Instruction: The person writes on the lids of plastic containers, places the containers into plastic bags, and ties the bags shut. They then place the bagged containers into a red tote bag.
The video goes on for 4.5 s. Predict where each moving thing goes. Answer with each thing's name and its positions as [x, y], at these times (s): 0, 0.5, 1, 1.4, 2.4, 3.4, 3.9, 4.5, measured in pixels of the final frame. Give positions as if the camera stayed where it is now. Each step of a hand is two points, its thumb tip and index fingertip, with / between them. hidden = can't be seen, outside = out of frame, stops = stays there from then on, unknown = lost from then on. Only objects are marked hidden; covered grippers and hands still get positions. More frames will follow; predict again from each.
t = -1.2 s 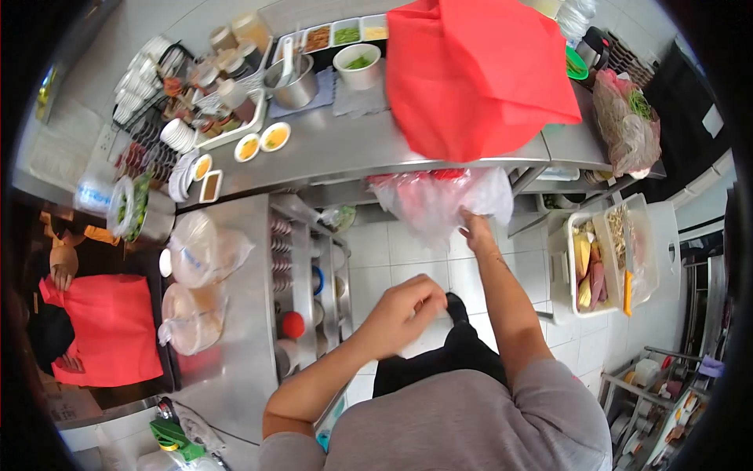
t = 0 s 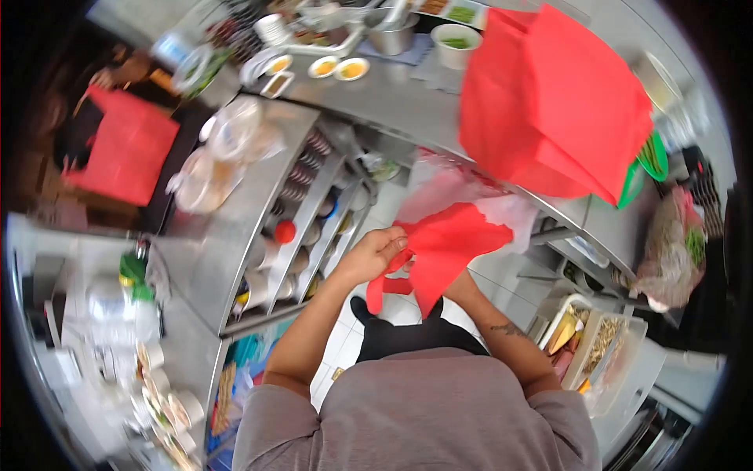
red tote bag: [445, 247] [294, 308] [239, 317] [224, 302] [268, 242] [221, 253] [145, 399] [104, 338]
round container in clear plastic bag: [204, 180] [204, 180] [204, 180] [204, 180] [204, 180] [192, 296] [168, 333] [153, 360]
left hand: [404, 240]/[406, 246] [264, 302]/[271, 307] [220, 304]/[225, 306] [215, 291]/[219, 294] [220, 202]/[227, 207] [175, 300]/[168, 296] [180, 400]/[174, 393] [154, 378]/[153, 371]
right hand: [413, 267]/[414, 246] [276, 311]/[279, 301] [220, 295]/[230, 295] [204, 287]/[212, 287] [300, 203]/[288, 189] [179, 279]/[185, 281] [163, 385]/[150, 387] [79, 301]/[83, 304]

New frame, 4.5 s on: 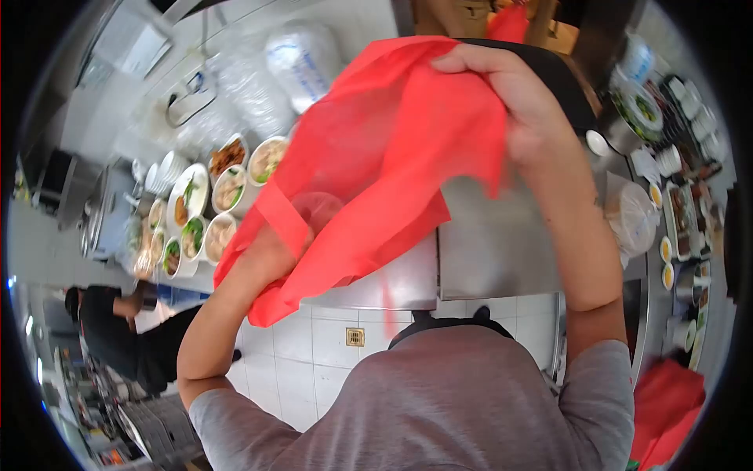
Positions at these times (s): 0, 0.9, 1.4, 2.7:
red tote bag: [376, 165] [402, 261] [484, 243] [353, 235]
round container in clear plastic bag: [315, 218] [382, 252] hidden hidden
round container in clear plastic bag: [632, 220] [638, 226] [414, 240] [326, 239]
left hand: [296, 246]/[301, 234] [644, 213]/[645, 202] [418, 216]/[421, 204] [312, 246]/[323, 232]
right hand: [445, 53]/[426, 62] [485, 251]/[469, 231] [512, 170]/[473, 173] [369, 265]/[380, 228]

